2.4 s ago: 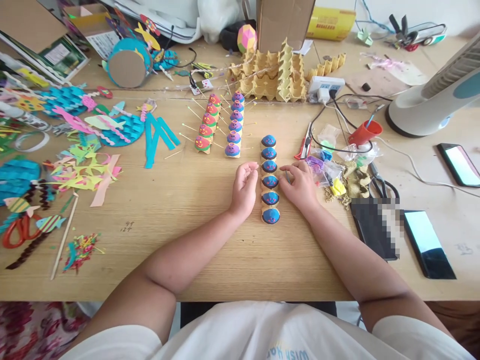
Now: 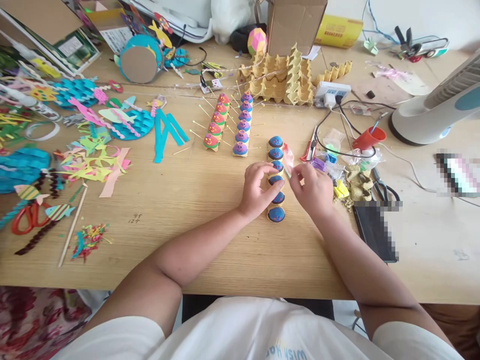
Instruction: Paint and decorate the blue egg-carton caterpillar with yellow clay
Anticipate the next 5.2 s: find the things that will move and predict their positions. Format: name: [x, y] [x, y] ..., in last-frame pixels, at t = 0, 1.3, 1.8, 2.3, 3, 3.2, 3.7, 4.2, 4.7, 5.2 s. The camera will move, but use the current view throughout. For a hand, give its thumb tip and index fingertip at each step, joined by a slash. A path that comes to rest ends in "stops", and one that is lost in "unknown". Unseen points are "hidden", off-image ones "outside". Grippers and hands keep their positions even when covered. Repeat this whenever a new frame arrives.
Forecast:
small clear bag of red clay: [288, 160] [288, 171] [289, 172] [284, 171] [280, 170] [282, 174] [283, 184] stops
left hand: [283, 180]/[277, 173] [280, 180]/[277, 181] [280, 180]/[280, 181] [281, 183]/[284, 179] [274, 177]/[278, 180] [278, 178]/[273, 167] [277, 178]/[278, 179] [273, 174]/[272, 177] [280, 177]/[278, 181] [283, 180]/[284, 182]
right hand: [294, 171]/[293, 176] [278, 189]/[279, 194] [280, 189]/[280, 194] [285, 183]/[286, 190] [287, 179]/[286, 178] [292, 177]/[291, 176] [291, 175]/[289, 177] [287, 177]/[287, 181] [283, 180]/[285, 182] [284, 181]/[287, 184]

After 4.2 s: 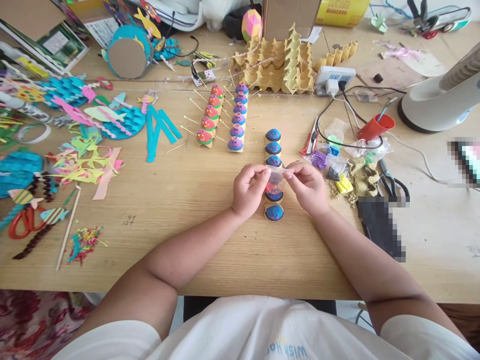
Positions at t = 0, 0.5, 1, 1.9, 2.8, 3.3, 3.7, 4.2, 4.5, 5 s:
small clear bag of red clay: [275, 182] [276, 183] [276, 183] [300, 164] [363, 160] [354, 158] stops
small clear bag of yellow clay: [343, 184] [343, 184] [343, 184] [343, 184] [343, 184] [345, 187] [352, 183] [359, 177] [356, 163] [281, 173]
left hand: [269, 170]/[268, 173] [276, 174]/[275, 177] [279, 176]/[280, 178] [258, 165]/[259, 158] [262, 162]/[260, 161] [263, 162]/[261, 161] [263, 162]/[261, 160] [261, 162]/[261, 160] [263, 162]/[262, 161] [270, 167]/[271, 168]
right hand: [283, 173]/[285, 177] [279, 177]/[282, 178] [280, 178]/[284, 180] [312, 152]/[305, 157] [362, 161]/[365, 158] [341, 180]/[351, 183] [351, 176]/[354, 178] [359, 171]/[364, 174] [357, 157]/[358, 159] [285, 168]/[285, 168]

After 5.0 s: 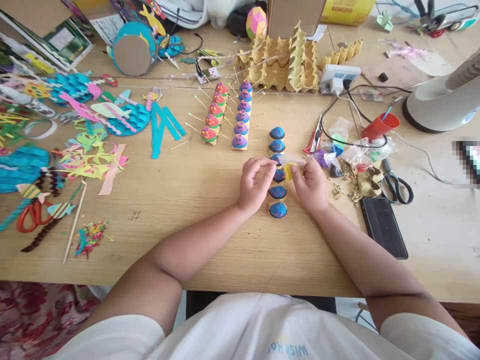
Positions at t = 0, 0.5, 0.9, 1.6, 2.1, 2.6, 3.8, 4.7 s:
left hand: [274, 164]/[275, 166] [283, 172]/[280, 175] [281, 171]/[281, 178] [285, 178]/[283, 179] [287, 178]/[284, 179] [286, 177]/[282, 176] [283, 176]/[283, 178] [283, 179]/[280, 183]
right hand: [289, 166]/[289, 166] [286, 176]/[284, 172] [282, 179]/[284, 167] [282, 184]/[286, 180] [282, 185]/[288, 183] [288, 180]/[290, 183] [284, 178]/[285, 180] [284, 181]/[287, 185]

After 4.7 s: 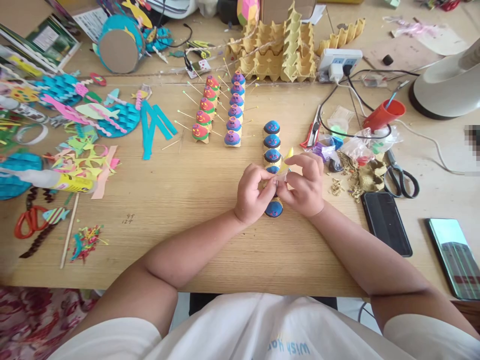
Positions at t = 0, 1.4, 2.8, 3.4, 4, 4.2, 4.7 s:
left hand: [276, 177]/[273, 181] [270, 169]/[271, 171] [269, 168]/[269, 167] [271, 169]/[274, 162] [275, 170]/[276, 166] [277, 171]/[277, 167] [279, 173]/[279, 167]
right hand: [278, 179]/[282, 183] [272, 185]/[279, 176] [275, 173]/[273, 153] [288, 173]/[277, 153] [283, 166]/[279, 156] [284, 166]/[281, 157] [284, 168]/[281, 161]

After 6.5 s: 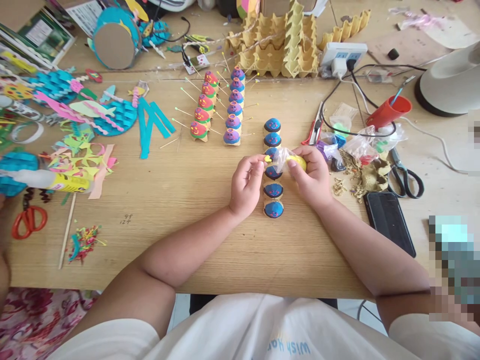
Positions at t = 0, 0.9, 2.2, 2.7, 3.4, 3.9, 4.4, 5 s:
small clear bag of yellow clay: [289, 160] [287, 162] [284, 172] [283, 172] [284, 174] [285, 175] [300, 159] [310, 163]
small piece of yellow clay: [268, 159] [267, 154] [267, 155] [265, 162] [268, 158] [268, 156] [272, 164] [280, 173]
left hand: [262, 162]/[265, 159] [277, 174]/[267, 153] [277, 174]/[266, 155] [278, 172]/[264, 162] [279, 175]/[267, 158] [281, 175]/[267, 158] [256, 162]/[271, 164] [256, 164]/[278, 175]
right hand: [288, 160]/[290, 155] [284, 165]/[287, 160] [282, 167]/[282, 171] [282, 168]/[283, 173] [284, 166]/[287, 171] [284, 166]/[287, 171] [304, 151]/[303, 146] [276, 178]/[279, 172]

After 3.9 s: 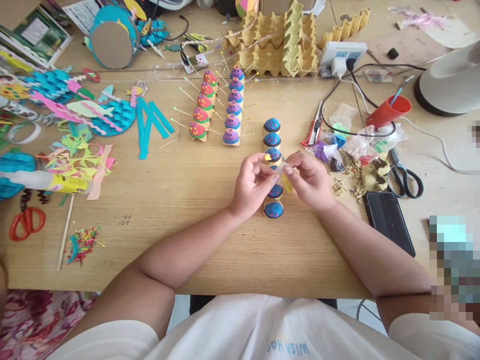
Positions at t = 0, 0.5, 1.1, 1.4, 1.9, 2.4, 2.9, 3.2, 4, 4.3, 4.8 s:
small clear bag of yellow clay: [284, 176] [300, 160] [310, 163] [310, 163] [310, 163] [310, 163] [310, 163] [310, 163] [310, 163] hidden hidden
small piece of yellow clay: [268, 157] [271, 164] [280, 174] [277, 172] [280, 168] [283, 174] [279, 172] hidden hidden hidden hidden
left hand: [281, 175]/[267, 159] [256, 163]/[270, 165] [255, 165]/[277, 176] [261, 168]/[279, 178] [260, 165]/[277, 170] [285, 180]/[283, 173] [281, 175]/[279, 174] [277, 173]/[274, 164] [261, 176]/[265, 161] [258, 161]/[262, 150] [266, 178]/[266, 165]
right hand: [284, 167]/[287, 172] [304, 151]/[303, 146] [276, 178]/[278, 173] [278, 175]/[280, 174] [280, 168]/[282, 169] [282, 169]/[282, 182] [279, 175]/[279, 177] [281, 172]/[281, 175] [272, 182]/[271, 179] [280, 168]/[282, 173] [291, 174]/[289, 176]

